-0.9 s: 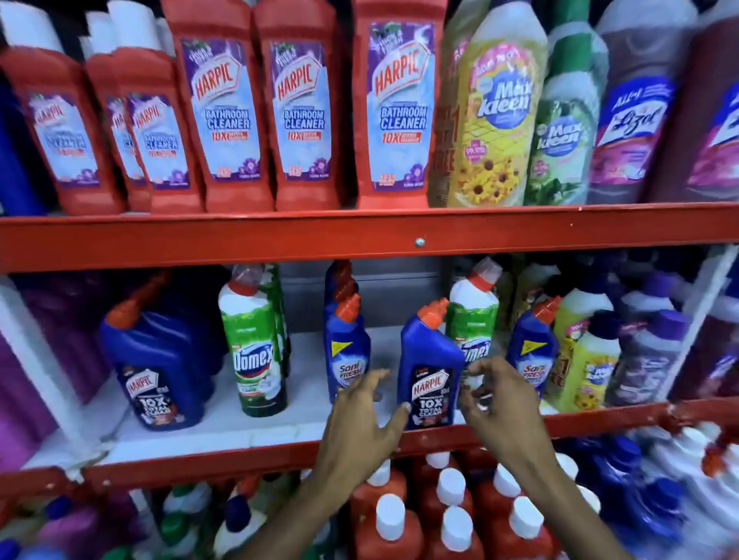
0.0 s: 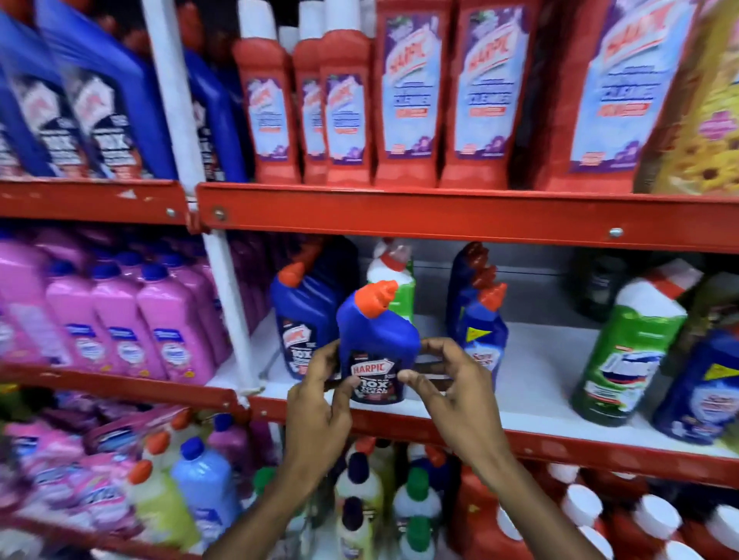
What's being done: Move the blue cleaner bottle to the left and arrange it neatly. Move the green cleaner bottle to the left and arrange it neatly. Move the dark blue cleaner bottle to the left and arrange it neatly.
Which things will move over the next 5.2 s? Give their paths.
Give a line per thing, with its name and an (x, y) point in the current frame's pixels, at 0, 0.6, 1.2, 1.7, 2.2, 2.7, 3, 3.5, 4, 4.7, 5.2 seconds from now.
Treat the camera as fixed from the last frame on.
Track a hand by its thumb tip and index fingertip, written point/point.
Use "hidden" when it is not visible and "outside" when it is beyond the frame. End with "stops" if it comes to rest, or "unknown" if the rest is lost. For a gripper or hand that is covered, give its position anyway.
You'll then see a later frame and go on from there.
blue Harpic bottle with orange cap: (376, 350) (288, 347) stops
green and white Domex bottle: (628, 350) (628, 350) (628, 350) (628, 350) (616, 355) (436, 332) (387, 333) (381, 338) stops
dark blue Sani Fresh bottle: (707, 387) (707, 387) (707, 387) (707, 387) (707, 387) (707, 387) (707, 387) (707, 387) (707, 387) (697, 379) (553, 360)
left hand: (354, 375)/(347, 341) (268, 374)/(269, 345) (405, 386)/(404, 329) (590, 386)/(583, 330) (611, 385)/(602, 339) (431, 365)/(422, 321) (382, 365)/(370, 320) (376, 360)/(337, 309) (544, 408)/(552, 350) (694, 406)/(685, 375) (546, 379)/(545, 355)
right hand: (402, 375)/(411, 353) (306, 363)/(318, 352) (459, 385)/(458, 329) (645, 398)/(666, 355) (635, 391)/(636, 365) (456, 369)/(464, 339) (400, 365)/(404, 340) (423, 374)/(432, 337) (601, 403)/(629, 342) outside (595, 370)/(601, 342)

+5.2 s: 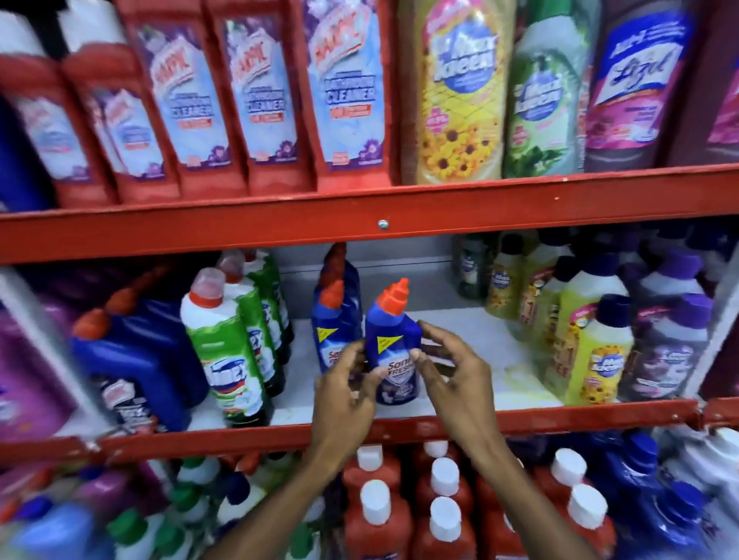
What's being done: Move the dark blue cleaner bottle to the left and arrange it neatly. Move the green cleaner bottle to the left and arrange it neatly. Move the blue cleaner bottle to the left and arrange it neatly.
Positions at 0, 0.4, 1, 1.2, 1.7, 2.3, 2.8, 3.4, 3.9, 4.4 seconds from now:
green and white Domex bottle: (224, 356) (224, 356) (224, 356) (224, 356) (224, 356) (224, 356) (231, 348) (241, 348) (230, 349) (230, 349)
dark blue Sani Fresh bottle: (393, 346) (337, 364) stops
left hand: (382, 366)/(379, 344) (324, 378)/(314, 358) (320, 375)/(312, 353) (321, 376)/(318, 354) (319, 376)/(320, 355) (179, 413)/(196, 392) (208, 397)/(220, 373) (210, 398)/(225, 368) (82, 414)/(109, 400) (101, 402)/(116, 375)
right hand: (416, 351)/(418, 324) (353, 369)/(354, 345) (359, 359)/(345, 352) (356, 365)/(339, 357) (354, 362)/(335, 360) (295, 402)/(281, 392) (234, 393)/(261, 362) (251, 390)/(267, 359) (190, 404)/(171, 389) (155, 396)/(189, 370)

